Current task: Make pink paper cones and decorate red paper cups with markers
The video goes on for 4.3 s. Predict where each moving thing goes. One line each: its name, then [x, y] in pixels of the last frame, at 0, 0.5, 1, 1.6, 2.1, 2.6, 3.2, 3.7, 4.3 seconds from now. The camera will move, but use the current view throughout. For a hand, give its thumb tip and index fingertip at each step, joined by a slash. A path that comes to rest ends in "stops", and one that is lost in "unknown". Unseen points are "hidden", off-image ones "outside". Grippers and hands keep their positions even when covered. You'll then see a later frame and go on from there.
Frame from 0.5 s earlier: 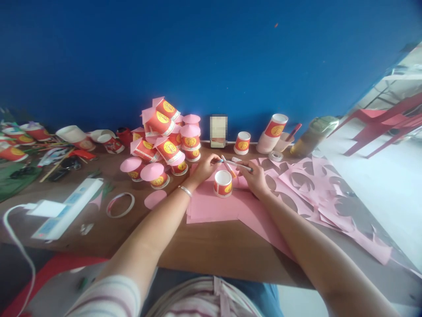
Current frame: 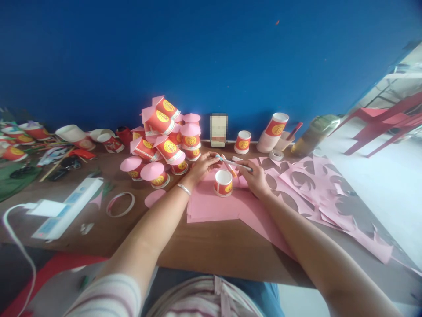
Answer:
white marker with orange end: [229, 165] [229, 165] [229, 165] [229, 165] [224, 161] [232, 156] [228, 163] [248, 158] [260, 160]
white marker with blue cap: [237, 164] [236, 164] [230, 161] [224, 166] [227, 165] [231, 165] stops
orange marker cap: hidden hidden hidden hidden hidden [217, 150] [214, 161] [215, 160] [223, 164]
left hand: [221, 158]/[218, 157] [223, 162]/[220, 160] [223, 162]/[219, 161] [214, 156]/[212, 158] [212, 153]/[209, 154] [221, 164]/[220, 154] [225, 163]/[226, 161] [224, 162]/[225, 154] [225, 166]/[225, 164]
right hand: [238, 166]/[236, 164] [238, 163]/[237, 165] [244, 158]/[240, 164] [237, 168]/[236, 165] [241, 169]/[240, 170] [245, 159]/[244, 160] [240, 161]/[238, 165] [234, 166]/[235, 168] [250, 155]/[248, 160]

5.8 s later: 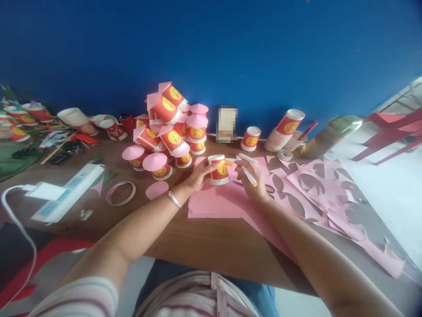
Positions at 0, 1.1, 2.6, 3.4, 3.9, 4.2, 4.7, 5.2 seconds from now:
white marker with orange end: [249, 176] [245, 195] [240, 199] stops
right hand: [238, 168]/[233, 164] [226, 186]/[224, 184] [224, 188]/[224, 191] stops

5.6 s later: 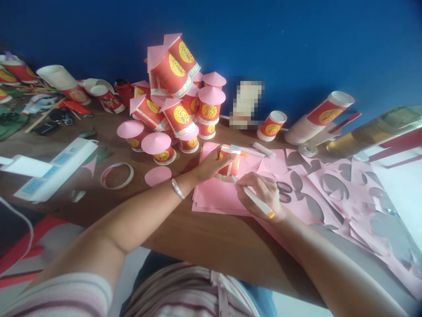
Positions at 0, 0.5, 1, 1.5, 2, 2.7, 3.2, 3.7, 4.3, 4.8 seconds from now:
white marker with orange end: [258, 202] [256, 202] [255, 201] [257, 200] [257, 201] [259, 199] [257, 201] [260, 171] [252, 127] [261, 139]
right hand: [240, 183]/[239, 189] [239, 184]/[238, 188] [237, 183]/[236, 187] [240, 182]/[239, 187] [241, 182]/[240, 188] [243, 180]/[242, 187] [244, 181]/[243, 190] [255, 166]/[244, 159] [253, 126]/[247, 119] [257, 136]/[250, 126]

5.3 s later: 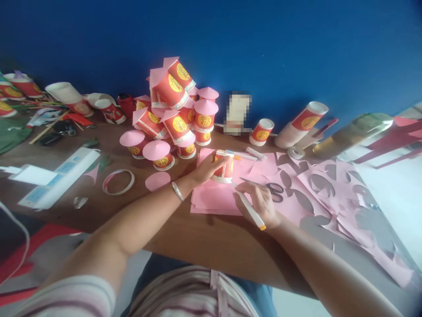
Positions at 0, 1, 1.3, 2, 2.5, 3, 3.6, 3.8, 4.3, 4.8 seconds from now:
white marker with orange end: [251, 210] [246, 205] [246, 206] [244, 206] [243, 207] [245, 207] [245, 208] [243, 208] [244, 211] [249, 213]
left hand: [230, 155]/[230, 161] [234, 159]/[229, 166] stops
right hand: [238, 193]/[236, 191] [235, 190]/[233, 192] [234, 191]/[232, 193] [233, 192]/[229, 192] [232, 191]/[230, 192] [234, 191]/[232, 194] [234, 192]/[231, 194] [233, 192]/[230, 194] [233, 195]/[232, 199] [235, 196]/[234, 200]

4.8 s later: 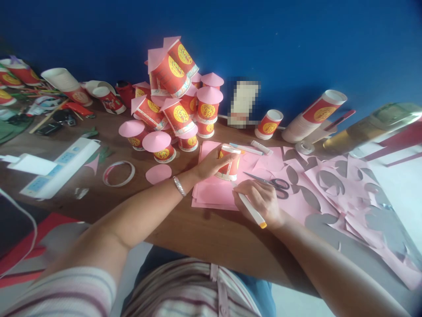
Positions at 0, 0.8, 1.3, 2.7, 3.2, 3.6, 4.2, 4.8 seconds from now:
left hand: [241, 153]/[235, 155] [241, 155]/[232, 159] [241, 155]/[235, 157] [242, 157]/[234, 159] [241, 156]/[234, 157] [242, 156]/[234, 157] [241, 154]/[234, 158] [232, 146]/[236, 147]

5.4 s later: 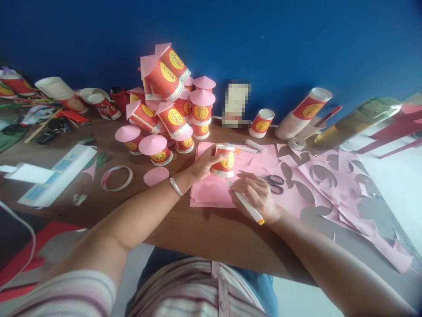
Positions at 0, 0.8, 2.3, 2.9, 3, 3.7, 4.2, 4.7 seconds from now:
white marker with orange end: [249, 207] [247, 202] stops
right hand: [233, 190]/[230, 193] [232, 189]/[231, 191] [234, 185]/[230, 185] stops

